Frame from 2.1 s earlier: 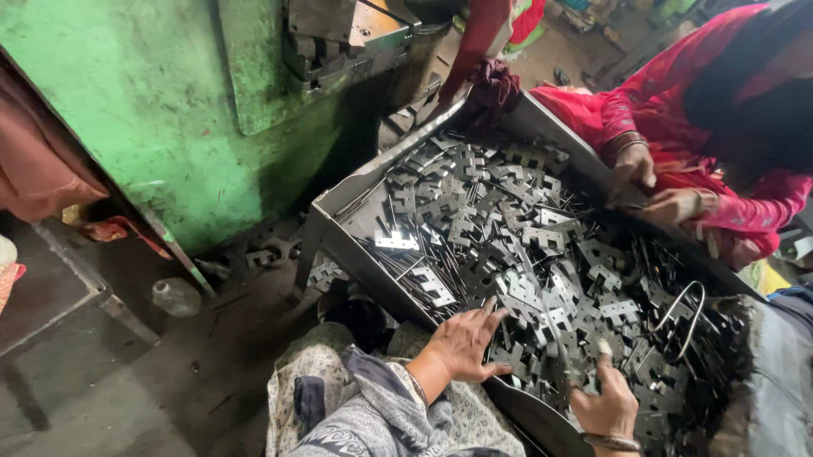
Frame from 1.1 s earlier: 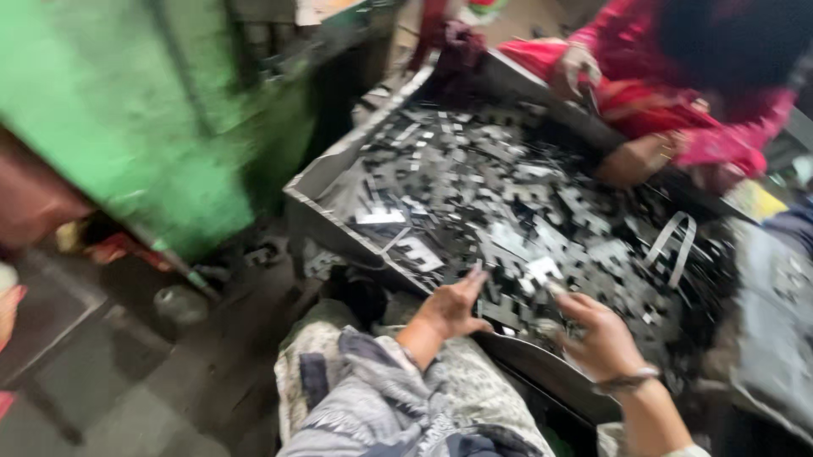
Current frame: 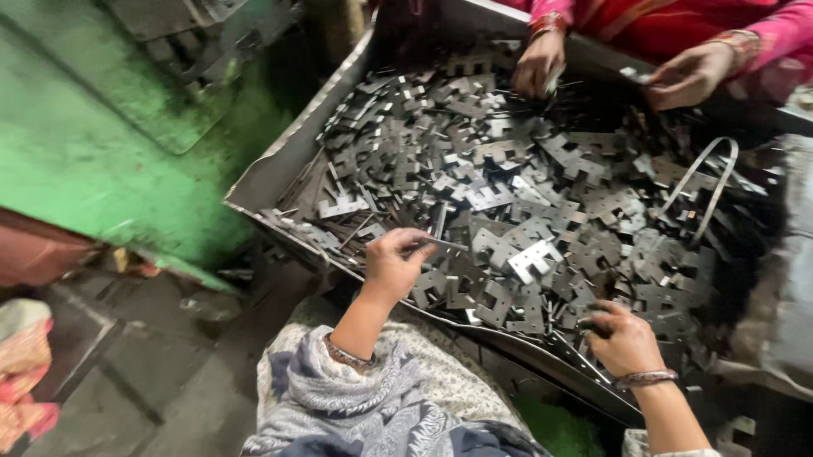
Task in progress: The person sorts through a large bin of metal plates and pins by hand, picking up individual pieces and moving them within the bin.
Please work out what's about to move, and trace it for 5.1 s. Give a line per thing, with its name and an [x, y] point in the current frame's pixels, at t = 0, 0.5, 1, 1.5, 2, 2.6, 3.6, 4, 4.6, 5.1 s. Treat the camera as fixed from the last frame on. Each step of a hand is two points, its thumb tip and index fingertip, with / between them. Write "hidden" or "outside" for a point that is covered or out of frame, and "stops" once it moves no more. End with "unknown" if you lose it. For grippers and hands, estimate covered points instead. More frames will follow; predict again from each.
notched steel hinge plate: [434, 244] [370, 237] [418, 234] [509, 263] [805, 289] hidden hidden hidden hidden hidden
notched steel hinge plate: [588, 325] [562, 339] [601, 293] [535, 272] [810, 292] hidden hidden hidden hidden hidden
notched steel hinge plate: hidden hidden hidden hidden [477, 255] [387, 217] [500, 319] outside hidden hidden
notched steel hinge plate: hidden hidden hidden hidden hidden [572, 340] [511, 329] outside hidden hidden
notched steel hinge plate: hidden hidden hidden hidden hidden hidden hidden [480, 238] [397, 193] [453, 264]
notched steel hinge plate: hidden hidden hidden hidden hidden hidden hidden hidden [560, 361] [592, 353]
left hand: [430, 247]/[427, 235] [387, 249]/[390, 216] [433, 237]/[437, 233] [503, 278]/[510, 266] [450, 281]/[462, 279] [387, 209]/[393, 196] [501, 285]/[516, 287] [467, 265]/[489, 237] [412, 223]/[402, 202] [446, 280]/[443, 268]
right hand: [585, 335]/[585, 322] [570, 342]/[562, 324] [609, 292]/[600, 279] [542, 307]/[537, 270] [780, 327]/[793, 299] [586, 347]/[570, 321] [520, 337]/[523, 303] outside [565, 369]/[557, 349] [611, 354]/[610, 333]

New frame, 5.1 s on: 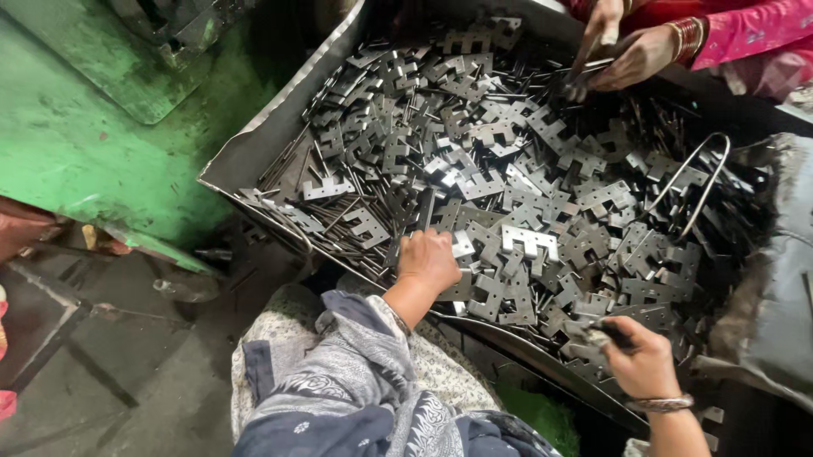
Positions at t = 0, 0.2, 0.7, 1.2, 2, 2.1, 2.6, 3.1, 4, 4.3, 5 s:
notched steel hinge plate: [453, 245] [456, 234] [499, 304] [805, 267] hidden hidden hidden hidden hidden hidden hidden
notched steel hinge plate: [587, 338] [596, 320] [508, 312] [812, 269] hidden hidden hidden hidden hidden hidden hidden
notched steel hinge plate: hidden hidden hidden [438, 282] [408, 219] [424, 208] [433, 238] [463, 276] outside hidden hidden
notched steel hinge plate: hidden hidden hidden hidden [595, 308] [593, 305] [617, 329] [582, 283] outside hidden hidden
notched steel hinge plate: hidden hidden hidden hidden hidden hidden hidden hidden [517, 287] [519, 292] [480, 289]
notched steel hinge plate: hidden hidden hidden hidden hidden hidden hidden hidden hidden [603, 308] [639, 329]
left hand: [446, 261]/[443, 249] [442, 241]/[444, 228] [510, 275]/[529, 281] [417, 295]/[444, 266] [428, 235]/[431, 199] [447, 240]/[455, 204] [434, 263]/[437, 259] [480, 286]/[487, 257] [479, 321]/[502, 303] [485, 300]/[489, 302] [477, 293]/[480, 275]
right hand: [605, 339]/[606, 319] [610, 326]/[614, 310] [536, 319]/[528, 277] [804, 299]/outside [614, 353]/[595, 330] [614, 359]/[595, 323] [630, 334]/[623, 319] [599, 304]/[599, 275] outside [633, 337]/[625, 307] [659, 314]/[660, 305]

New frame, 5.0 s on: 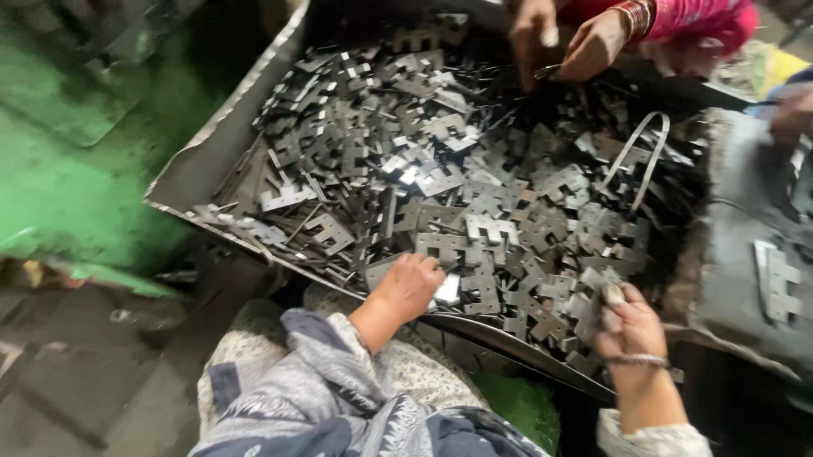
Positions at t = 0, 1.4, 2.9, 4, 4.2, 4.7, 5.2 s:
notched steel hinge plate: [441, 288] [787, 272] hidden hidden hidden hidden hidden
notched steel hinge plate: [593, 308] [794, 275] hidden hidden hidden hidden hidden
notched steel hinge plate: hidden hidden [424, 214] [422, 289] [461, 322] [540, 271] outside
notched steel hinge plate: hidden hidden [555, 294] [540, 309] [475, 327] [547, 281] outside
left hand: [438, 293]/[439, 275] [375, 276]/[376, 248] [418, 214]/[418, 206] [438, 272]/[447, 269] [450, 285]/[480, 291] [414, 256]/[399, 220] [390, 231]/[398, 232]
right hand: [609, 292]/[609, 284] [782, 312]/[801, 285] [566, 311]/[560, 288] [542, 315]/[533, 300] [497, 337]/[472, 313] [559, 303]/[556, 270] outside

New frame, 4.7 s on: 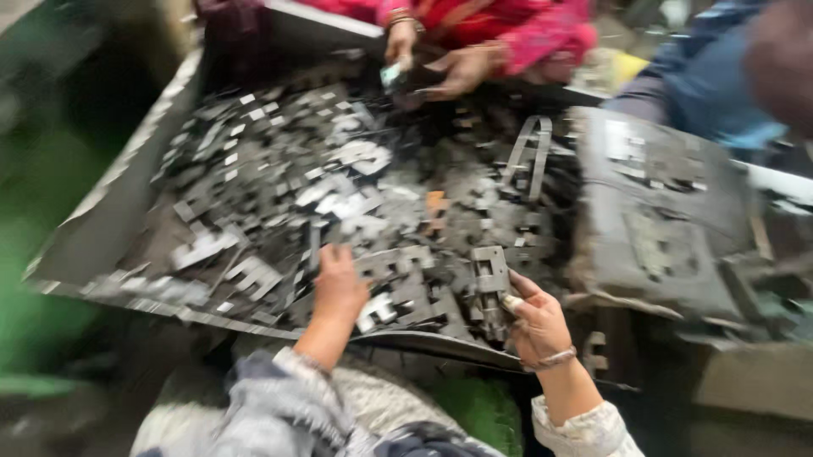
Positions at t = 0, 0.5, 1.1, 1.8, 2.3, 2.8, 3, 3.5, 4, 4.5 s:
notched steel hinge plate: [488, 273] [734, 240] hidden hidden hidden hidden hidden hidden hidden hidden
notched steel hinge plate: [495, 282] [738, 243] hidden hidden hidden hidden hidden hidden hidden hidden
notched steel hinge plate: hidden hidden [363, 290] [348, 291] [311, 287] [429, 302] [481, 294] [721, 229] hidden hidden
notched steel hinge plate: hidden hidden [507, 287] [528, 287] [526, 293] [444, 306] [489, 305] [725, 232] hidden hidden
notched steel hinge plate: hidden hidden hidden hidden hidden hidden hidden [350, 294] [296, 284] [309, 276]
notched steel hinge plate: hidden hidden hidden hidden hidden hidden hidden hidden [471, 287] [492, 309]
left hand: [368, 279]/[348, 246] [338, 259]/[347, 258] [366, 313]/[357, 307] [334, 294]/[336, 290] [317, 260]/[332, 252] [418, 316]/[401, 302] [343, 311]/[335, 302] [337, 309]/[340, 290] [268, 264]/[286, 254] [323, 280]/[311, 279]
right hand: [509, 300]/[502, 270] [725, 268]/[748, 243] [522, 314]/[503, 278] [533, 302]/[520, 277] [535, 308]/[526, 287] [462, 330]/[454, 299] [507, 309]/[494, 286] [716, 250]/[737, 230] [497, 312]/[475, 287] [511, 320]/[484, 297]

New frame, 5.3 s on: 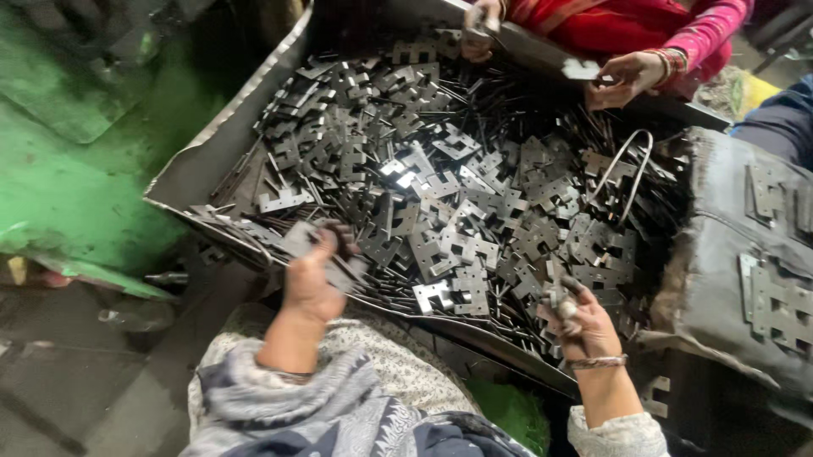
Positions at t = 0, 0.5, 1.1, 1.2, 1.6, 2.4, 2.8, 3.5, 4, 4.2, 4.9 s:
notched steel hinge plate: [324, 254] [467, 281] [771, 234] [755, 237] hidden hidden hidden hidden hidden hidden hidden
notched steel hinge plate: [559, 289] [480, 280] [777, 238] [761, 238] hidden hidden hidden hidden hidden hidden hidden
notched steel hinge plate: hidden hidden hidden hidden [333, 213] [332, 253] [430, 304] [805, 265] hidden hidden hidden
notched steel hinge plate: hidden hidden hidden hidden hidden [581, 290] [440, 307] [811, 270] hidden hidden hidden
shiny notched hinge plate: [433, 296] [433, 296] [433, 296] [433, 296] [433, 296] [433, 296] [431, 291] [428, 284] [368, 247] [320, 245] [373, 269]
left hand: [335, 233]/[341, 230] [474, 307]/[458, 270] [378, 228]/[388, 234] [371, 232]/[387, 240] [354, 228]/[362, 191] [350, 243]/[352, 247] [424, 285]/[439, 274] [425, 295]/[406, 269] [340, 238]/[350, 230] [311, 214]/[322, 201] [367, 269]/[371, 269]
right hand: [563, 304]/[566, 281] [490, 312]/[489, 280] [769, 265]/[770, 260] [745, 260]/[747, 250] [527, 282]/[507, 246] [593, 300]/[594, 286] [459, 321]/[453, 291] [805, 289]/outside [635, 278]/[623, 249] [527, 298]/[507, 263] [601, 308]/[602, 296]

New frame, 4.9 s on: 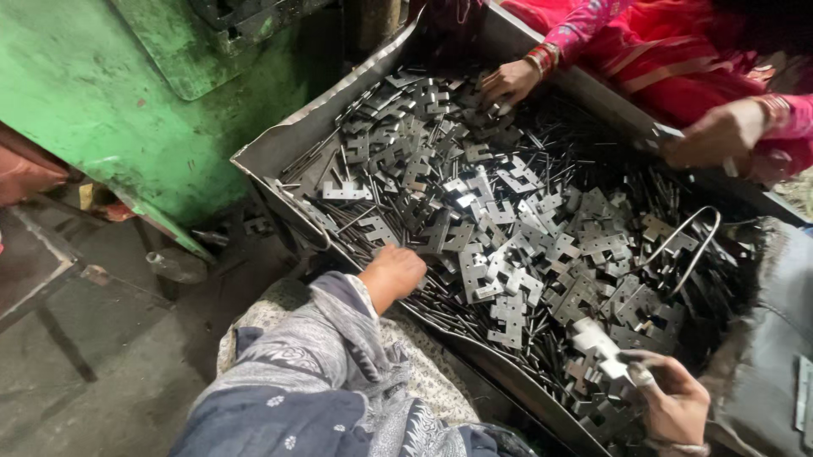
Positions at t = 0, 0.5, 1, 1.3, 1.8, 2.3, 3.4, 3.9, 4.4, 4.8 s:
shiny notched hinge plate: [425, 276] [452, 300] [599, 336] outside hidden hidden hidden hidden hidden hidden
notched steel hinge plate: [600, 349] [547, 321] [603, 347] outside hidden hidden hidden hidden hidden hidden
notched steel hinge plate: hidden hidden hidden hidden [461, 266] [428, 274] [425, 288] [506, 309] [722, 364] [781, 366]
notched steel hinge plate: hidden hidden hidden hidden hidden [594, 323] [599, 348] [515, 320] [725, 373] [787, 371]
left hand: [408, 274]/[412, 275] [446, 264]/[462, 263] [471, 299]/[505, 281] [451, 293]/[482, 278] [454, 272]/[453, 256] [436, 274]/[421, 270] [439, 281]/[445, 260] [503, 290]/[521, 311] [450, 253]/[460, 237] [478, 253]/[480, 253]
right hand: [634, 374]/[638, 362] [538, 339]/[551, 310] [615, 367]/[621, 334] outside [592, 332]/[588, 294] [606, 335]/[599, 309] [608, 340]/[611, 321] [520, 350]/[526, 303] [721, 398]/[729, 372] [752, 384]/[765, 366]

